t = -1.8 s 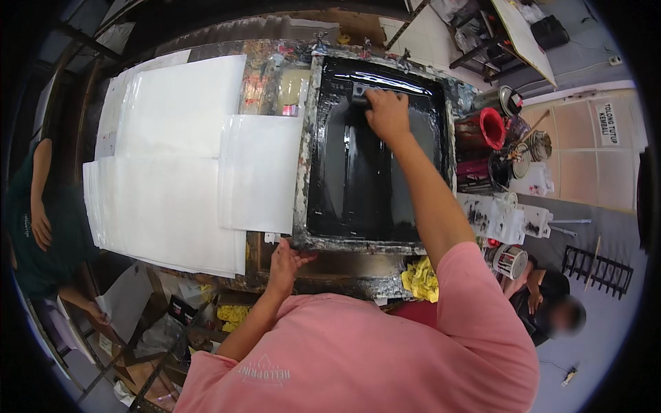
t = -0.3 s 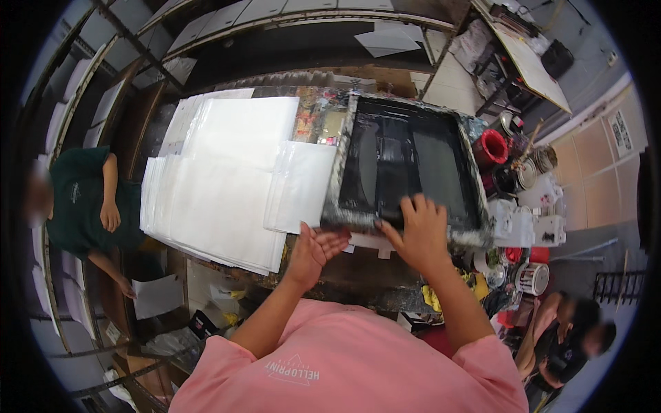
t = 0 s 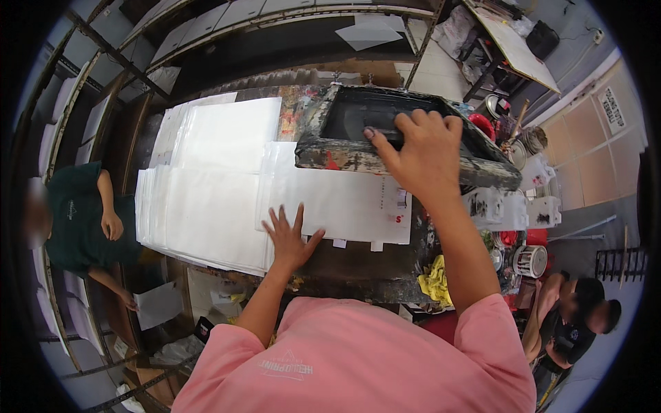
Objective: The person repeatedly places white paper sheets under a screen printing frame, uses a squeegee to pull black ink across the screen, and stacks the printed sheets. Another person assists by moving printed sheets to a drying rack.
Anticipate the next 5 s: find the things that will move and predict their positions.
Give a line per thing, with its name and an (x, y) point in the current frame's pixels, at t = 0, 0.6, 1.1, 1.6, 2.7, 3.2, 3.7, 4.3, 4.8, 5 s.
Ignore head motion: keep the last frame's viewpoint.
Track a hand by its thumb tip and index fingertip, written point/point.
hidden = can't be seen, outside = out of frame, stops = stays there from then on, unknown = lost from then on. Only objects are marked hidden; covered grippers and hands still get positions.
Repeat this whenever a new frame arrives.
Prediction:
ink-stained screen printing frame: (403, 134) (407, 134) (417, 135) (411, 129) (390, 174) (390, 166) (398, 133) (415, 134) (417, 141) (416, 134)
black squeegee: (398, 137) (393, 120) (398, 112) (399, 114) (380, 174) (393, 216) (404, 140) (401, 123) (399, 129) (401, 114)
white sheet: (333, 196) (308, 197) (125, 247) stops
white sheet: hidden (386, 204) (349, 193) (345, 199) (296, 188) (296, 188) (338, 201) (344, 197) (275, 201) (99, 189)
white sheet: hidden hidden hidden hidden hidden hidden hidden hidden (382, 211) (363, 196)
left hand: (322, 233)/(298, 205) (261, 219)/(244, 207) (362, 234)/(363, 217) (373, 242)/(374, 222) (303, 233)/(325, 248) (307, 231)/(332, 235) (327, 243)/(300, 217) (325, 242)/(293, 219) (224, 209)/(203, 198) (329, 234)/(331, 213)
right hand: (370, 135)/(401, 133) (368, 116)/(401, 110) (372, 110)/(405, 102) (371, 114)/(406, 110) (381, 179)/(376, 166) (384, 226)/(390, 208) (382, 142)/(412, 132) (375, 121)/(408, 115) (377, 129)/(408, 119) (379, 115)/(412, 107)

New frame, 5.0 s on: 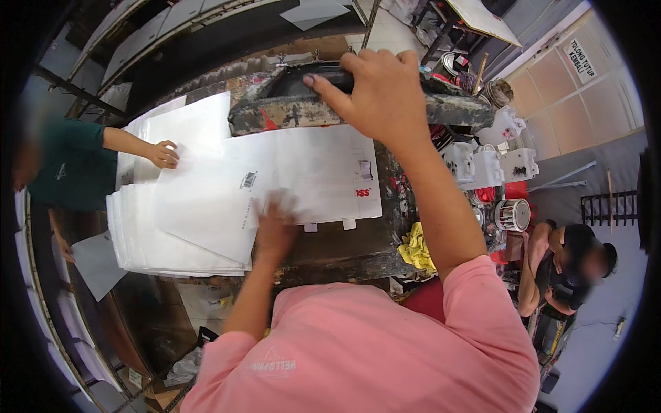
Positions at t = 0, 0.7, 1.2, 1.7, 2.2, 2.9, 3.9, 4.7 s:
ink-stained screen printing frame: (358, 99) (348, 105) (345, 129) (350, 128) (344, 143) (345, 134) (346, 93) (357, 83)
black squeegee: (339, 81) (340, 90) (340, 129) (354, 155) (352, 204) (353, 191) (338, 84) (339, 60)
white sheet: (315, 176) (301, 182) (294, 189) (249, 179) (249, 179) (249, 179) (297, 171) (92, 178)
left hand: (296, 219)/(293, 198) (335, 219)/(332, 199) (340, 230)/(312, 194) (226, 208)/(278, 185) (271, 218)/(302, 225) (266, 214)/(291, 215) (291, 218)/(250, 204) (327, 215)/(323, 195)
right hand: (313, 86)/(351, 72) (313, 92)/(348, 74) (318, 134)/(347, 112) (332, 168)/(349, 137) (350, 216)/(343, 201) (345, 201)/(349, 182) (316, 85)/(348, 76) (311, 62)/(343, 44)

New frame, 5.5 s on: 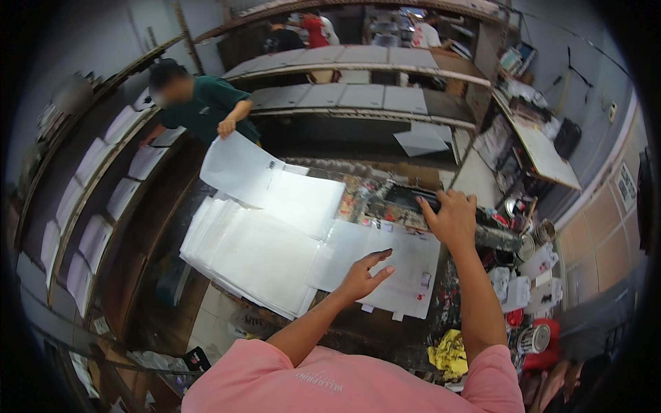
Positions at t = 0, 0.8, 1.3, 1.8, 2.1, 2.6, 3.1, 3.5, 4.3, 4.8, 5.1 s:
ink-stained screen printing frame: (436, 214) (448, 219) (441, 221) (430, 218) (447, 218) (423, 253) (423, 255) (425, 255) (421, 258) (421, 251) (436, 225)
black squeegee: (434, 204) (439, 208) (440, 210) (435, 208) (430, 234) (423, 265) (426, 213) (414, 287) (413, 268) (413, 290) (427, 231)
left hand: (391, 270)/(389, 254) (281, 99)/(269, 70) (360, 161)/(353, 135) (303, 160)/(284, 130) (379, 184)/(367, 180) (350, 279)/(366, 291) (350, 290)/(362, 301) (346, 278)/(364, 291) (346, 293)/(350, 310) (348, 284)/(360, 300) (356, 257)/(371, 249)
right hand: (421, 201)/(439, 199) (426, 204)/(443, 203) (428, 206)/(446, 205) (423, 205)/(439, 201) (433, 211)/(451, 210) (421, 274)/(419, 261) (425, 220)/(424, 209) (413, 294)/(411, 280) (413, 274)/(411, 263) (404, 295)/(412, 284) (412, 231)/(432, 228)

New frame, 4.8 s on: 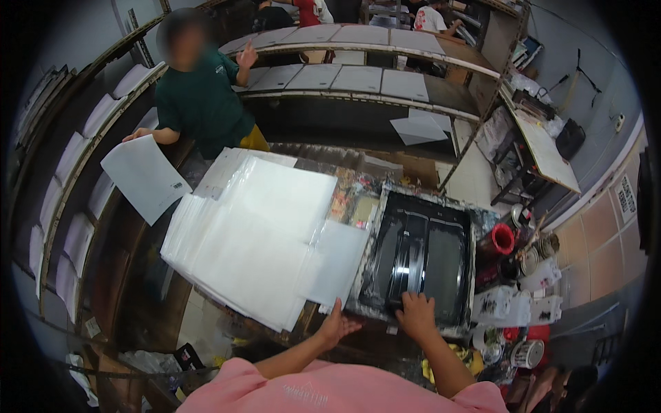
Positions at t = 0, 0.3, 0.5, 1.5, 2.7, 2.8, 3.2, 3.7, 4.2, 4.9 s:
ink-stained screen printing frame: (416, 260) (440, 245) (445, 235) (456, 244) (445, 239) (439, 252) (416, 264) (415, 262) (433, 254) (443, 223)
black squeegee: (407, 303) (429, 251) (434, 239) hidden (436, 219) (429, 249) (398, 312) (417, 243) (419, 280) (448, 222)
white sheet: (333, 263) (333, 263) (369, 276) (318, 258) (193, 151) stops
white sheet: hidden hidden hidden (337, 262) (337, 262) (337, 262) (337, 262) (337, 262) (337, 262) (374, 276)
left hand: (337, 296)/(349, 308) (346, 276)/(363, 263) (349, 305)/(330, 280) (270, 259)/(255, 243) (385, 301)/(380, 276) (342, 276)/(369, 264) (331, 295)/(355, 313) (340, 301)/(352, 314) (332, 276)/(366, 280) (346, 314)/(321, 288)
right hand: (397, 308)/(405, 296) (412, 252)/(435, 247) (421, 236)/(443, 234) (418, 218)/(441, 210) (421, 219)/(445, 208) (413, 249)/(440, 230) (394, 321)/(394, 308) (414, 253)/(415, 239) (403, 280)/(423, 271) (433, 220)/(452, 216)

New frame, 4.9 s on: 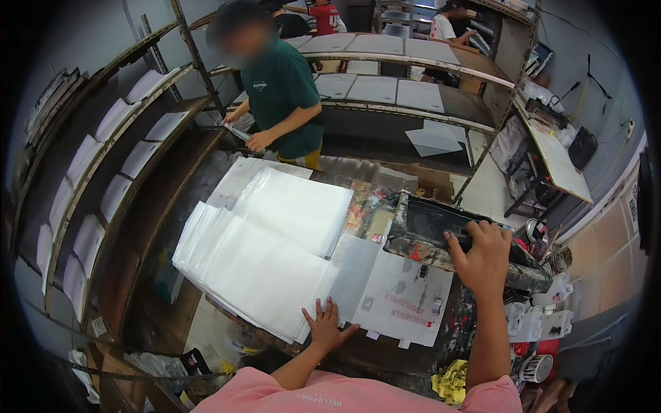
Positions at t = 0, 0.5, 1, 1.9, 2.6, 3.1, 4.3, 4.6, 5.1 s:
ink-stained screen printing frame: (460, 240) (464, 248) (463, 251) (456, 259) (427, 232) (436, 234) (434, 237) (438, 249) (457, 263)
black squeegee: (465, 239) (457, 238) (457, 245) hidden hidden hidden hidden (465, 264) (457, 263)
white sheet: (387, 289) (387, 287) (334, 270) (209, 171) stops
bunch of white sheets: hidden hidden hidden hidden (272, 283) (275, 281) (280, 280) (276, 282) (259, 268)
left hand: (357, 327)/(334, 301) (360, 302)/(342, 281) (293, 271)/(276, 252) (416, 352)/(410, 332) (258, 288)/(250, 280) (238, 265)/(236, 265) (236, 258)/(227, 246) (235, 259)/(224, 245) (215, 247)/(211, 237)
right hand: (450, 237)/(469, 232) (444, 235)/(464, 234) (442, 244)/(463, 240) (439, 245)/(458, 238) (473, 243)/(483, 236) (483, 251)/(492, 243) (470, 258)/(482, 250) (452, 259)/(466, 256) (442, 258)/(461, 256)

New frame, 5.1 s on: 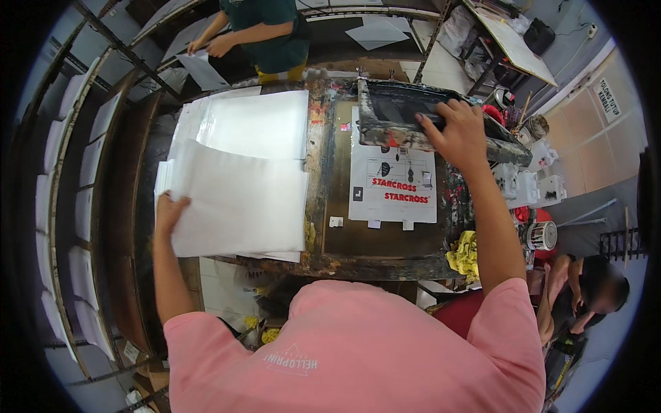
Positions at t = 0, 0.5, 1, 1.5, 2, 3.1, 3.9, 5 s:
ink-stained screen printing frame: (436, 122) (446, 115) (445, 113) (440, 116) (436, 124) (440, 109) (439, 108) (440, 119)
black squeegee: (436, 122) (428, 106) (420, 91) hidden hidden (430, 96) (426, 92) (430, 97)
bunch of white sheets: (238, 201) (205, 151) (362, 183) (357, 185) (359, 175) (362, 188) (367, 195) (365, 183)
left hand: (187, 201)/(180, 194) (206, 148)/(193, 134) (299, 169)/(290, 167) (299, 174)/(290, 171) (300, 170)/(291, 164) (387, 192)/(383, 167) (406, 127)/(403, 117) (414, 214)/(419, 191)
right hand: (419, 119)/(438, 115) (398, 91)/(418, 90) (407, 89)/(426, 85) (417, 88)/(437, 89) (414, 105)/(434, 103) (414, 94)/(435, 92) stops

